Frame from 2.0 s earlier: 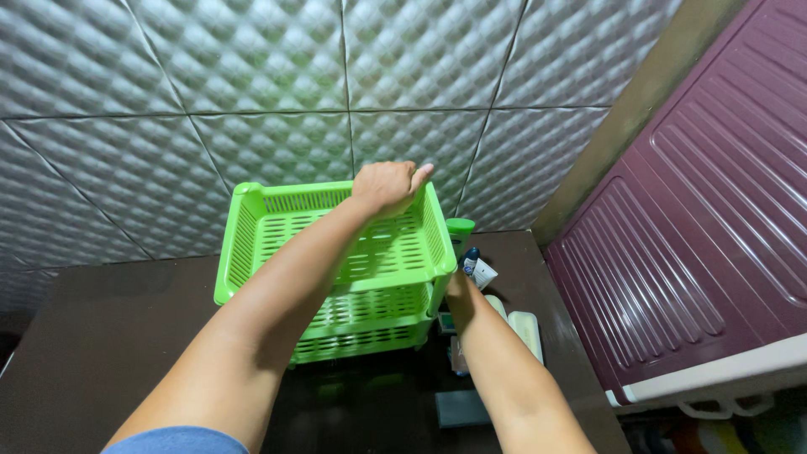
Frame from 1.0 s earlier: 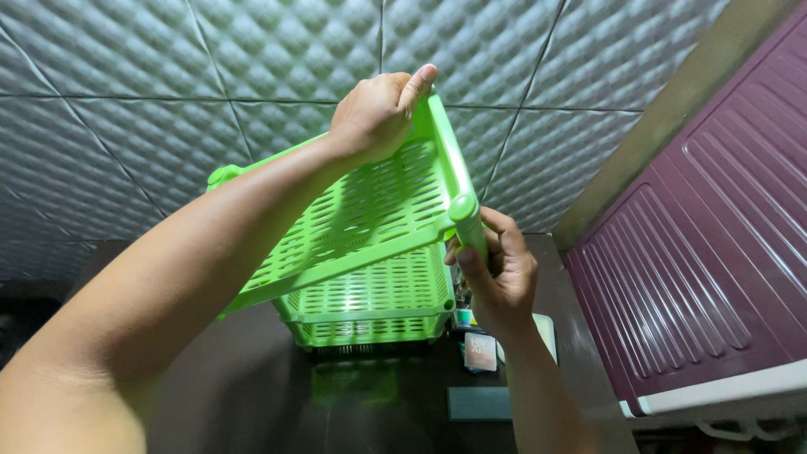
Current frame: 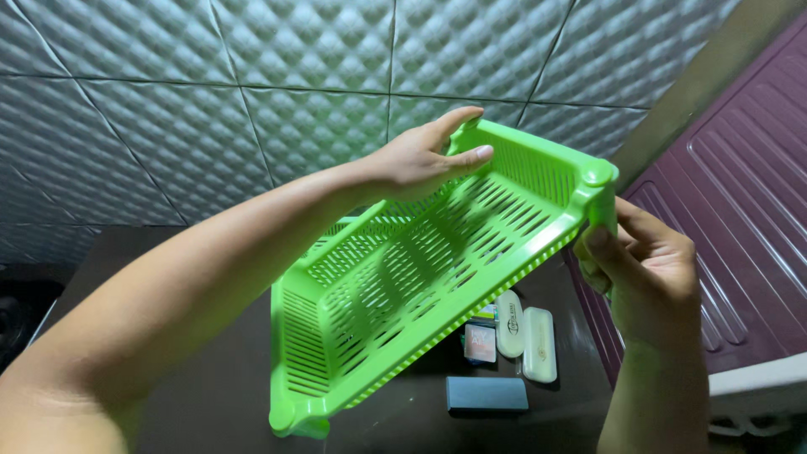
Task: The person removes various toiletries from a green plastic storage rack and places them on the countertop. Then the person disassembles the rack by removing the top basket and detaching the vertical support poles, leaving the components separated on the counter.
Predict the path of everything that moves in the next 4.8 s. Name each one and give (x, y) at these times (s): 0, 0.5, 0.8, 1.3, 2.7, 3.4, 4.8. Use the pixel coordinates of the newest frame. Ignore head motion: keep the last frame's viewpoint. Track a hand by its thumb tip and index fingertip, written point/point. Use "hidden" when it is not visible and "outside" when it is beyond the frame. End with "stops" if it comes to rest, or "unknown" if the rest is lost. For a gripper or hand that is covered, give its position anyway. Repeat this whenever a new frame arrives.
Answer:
green plastic basket with capped corners: (429, 271) (403, 314) (388, 308) (365, 333) (361, 337) (344, 332) (322, 341)
green plastic support pole: (603, 219) (519, 250) (446, 280) (404, 291) (423, 292) (424, 340) hidden
green plastic support pole: hidden hidden (415, 337) (392, 367) (393, 376) (383, 374) (353, 394)
left hand: (491, 154)/(483, 109) (416, 193)/(410, 158) (398, 278)/(392, 249) (376, 262)/(401, 282) (348, 269)/(378, 279) (326, 258)/(360, 274) (307, 274)/(349, 293)
right hand: (597, 233)/(582, 194) (499, 269)/(490, 228) (427, 297)/(430, 257) (395, 306)/(411, 286) (424, 314)/(420, 264) (428, 349)/(420, 332) (327, 339)/(319, 320)

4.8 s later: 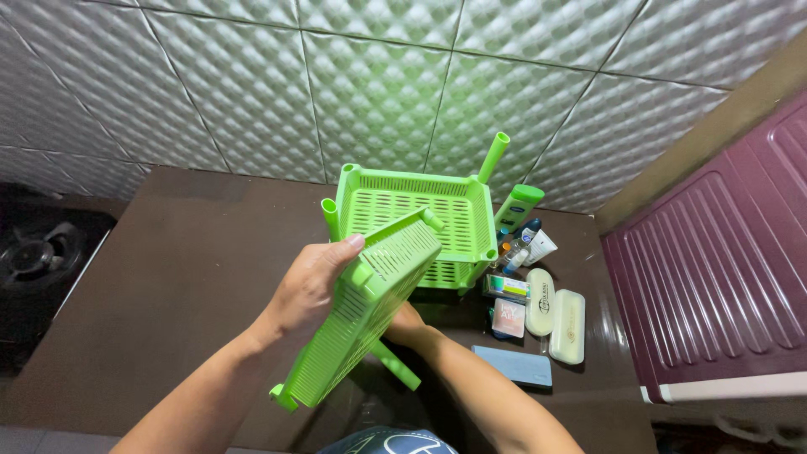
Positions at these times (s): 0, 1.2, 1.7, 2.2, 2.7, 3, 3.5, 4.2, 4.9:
green plastic basket with capped corners: (363, 309) (446, 290) (471, 253) (454, 214) (447, 206) (437, 222) (455, 208) (347, 222) (180, 229)
green plastic support pole: (396, 366) (448, 341) (469, 296) (465, 273) (391, 349) (381, 344) stops
left hand: (354, 240)/(392, 264) (396, 176)/(441, 203) (399, 254)/(410, 274) (388, 166)/(405, 197) (368, 138)/(398, 174) (356, 166)/(393, 194) (346, 227)/(332, 213) (103, 366)/(187, 178) (117, 266)/(136, 251)
right hand: (355, 307)/(348, 287) (445, 348)/(449, 350) (482, 296)/(469, 301) (462, 290)/(466, 266) (370, 350)/(360, 340) (368, 352)/(354, 339) (410, 302)/(402, 294) (438, 229)/(414, 194) (367, 256)/(378, 212)

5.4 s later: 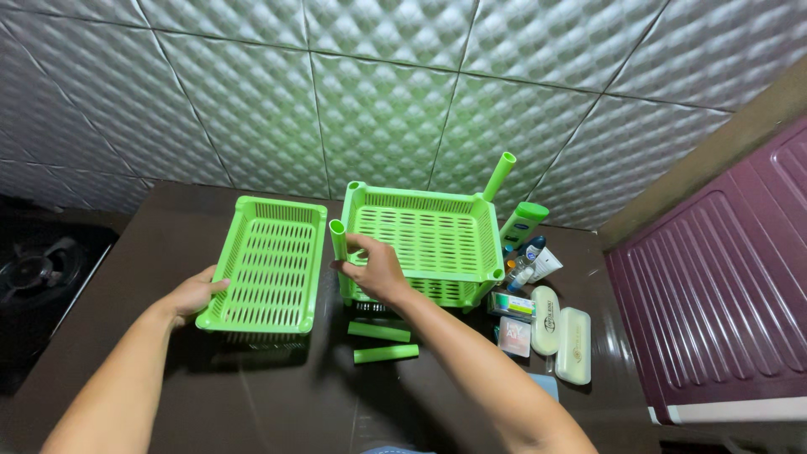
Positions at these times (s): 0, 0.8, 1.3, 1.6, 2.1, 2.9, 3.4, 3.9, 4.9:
green plastic basket with capped corners: (267, 269) (290, 273) (285, 267) stops
green plastic support pole: (339, 242) (334, 242) (334, 238) (347, 224) (352, 241) (331, 333) (371, 319) (379, 314) (391, 306)
left hand: (228, 280)/(237, 268) (249, 282)/(247, 268) (347, 290)/(334, 250) (346, 273)/(338, 255) (349, 274)/(332, 240) (351, 322)/(319, 298) (361, 318)/(330, 299) (367, 352)/(367, 324) (383, 340)/(397, 309)
right hand: (335, 264)/(340, 236) (329, 267)/(338, 256) (329, 262)/(335, 254) (332, 246)/(343, 242) (354, 267)/(356, 244) (353, 355)/(357, 313) (395, 330)/(393, 319) (405, 315)/(399, 310) (490, 190)/(526, 170)

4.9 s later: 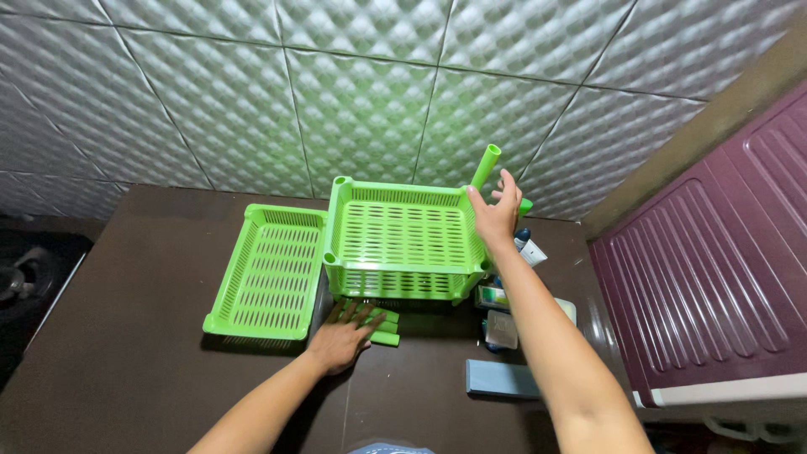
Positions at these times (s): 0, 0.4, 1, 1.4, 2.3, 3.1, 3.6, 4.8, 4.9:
green plastic support pole: (484, 168) (484, 170) (495, 164) (489, 171) (354, 349) stops
left hand: (371, 344)/(384, 312) (358, 292)/(326, 265) (370, 274)/(354, 238) (370, 276)/(357, 251) (371, 274)/(358, 250) (371, 275)/(359, 250) (372, 275)/(358, 250) (334, 277)/(327, 264) (333, 279)/(328, 264)
right hand: (470, 191)/(504, 170) (462, 191)/(480, 186) (475, 179)/(489, 178) (473, 193)/(483, 174) (361, 361)/(360, 345) (366, 356)/(364, 339) (467, 271)/(479, 250) (338, 274)/(321, 251) (334, 274)/(324, 252)

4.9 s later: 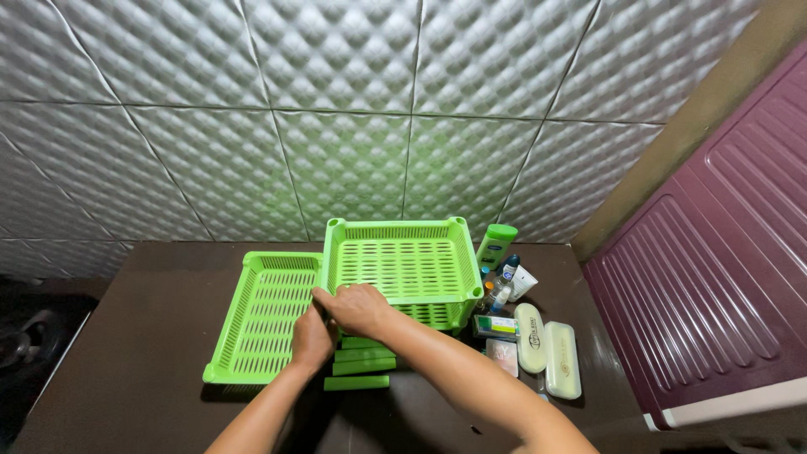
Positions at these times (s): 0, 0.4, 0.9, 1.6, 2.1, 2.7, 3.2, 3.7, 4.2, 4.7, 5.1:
left hand: (332, 318)/(326, 303) (335, 315)/(328, 308) (335, 318)/(328, 308) (335, 317)/(328, 310) (334, 317)/(329, 310) (338, 315)/(332, 307) (322, 263)/(320, 241) (335, 252)/(334, 248) (331, 253)/(330, 258) (336, 250)/(336, 234) (339, 248)/(337, 238)
right hand: (332, 313)/(321, 293) (330, 311)/(325, 298) (328, 312)/(321, 293) (326, 314)/(322, 300) (328, 309)/(319, 291) (315, 305)/(321, 288) (332, 237)/(338, 214) (326, 236)/(338, 230) (323, 229)/(332, 230) (347, 241)/(330, 227) (340, 247)/(331, 226)

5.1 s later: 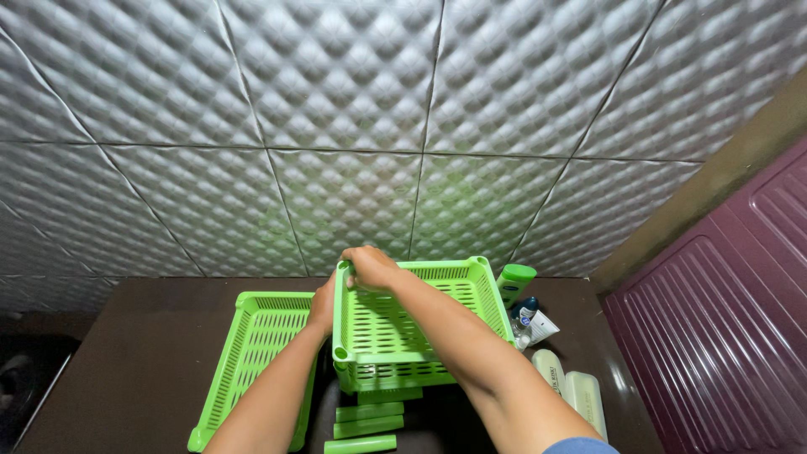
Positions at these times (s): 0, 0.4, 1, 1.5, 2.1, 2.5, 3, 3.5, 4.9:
green plastic basket with open corner sockets: (421, 311) (422, 313) (412, 316) (418, 314) (403, 311) (404, 310) (401, 308) (401, 310) (394, 311)
left hand: (349, 284)/(347, 273) (349, 285)/(347, 268) (345, 280)/(343, 277) (344, 262)/(351, 237) (468, 271)/(451, 268) (461, 266)/(448, 263) (460, 263)/(446, 261) (460, 267)/(448, 259) (484, 261)/(467, 246)
right hand: (351, 284)/(342, 262) (351, 285)/(341, 262) (346, 281)/(337, 257) (493, 257)/(488, 239) (467, 278)/(464, 270) (463, 269)/(459, 269) (459, 269)/(456, 269) (464, 270)/(458, 270) (470, 275)/(460, 273)

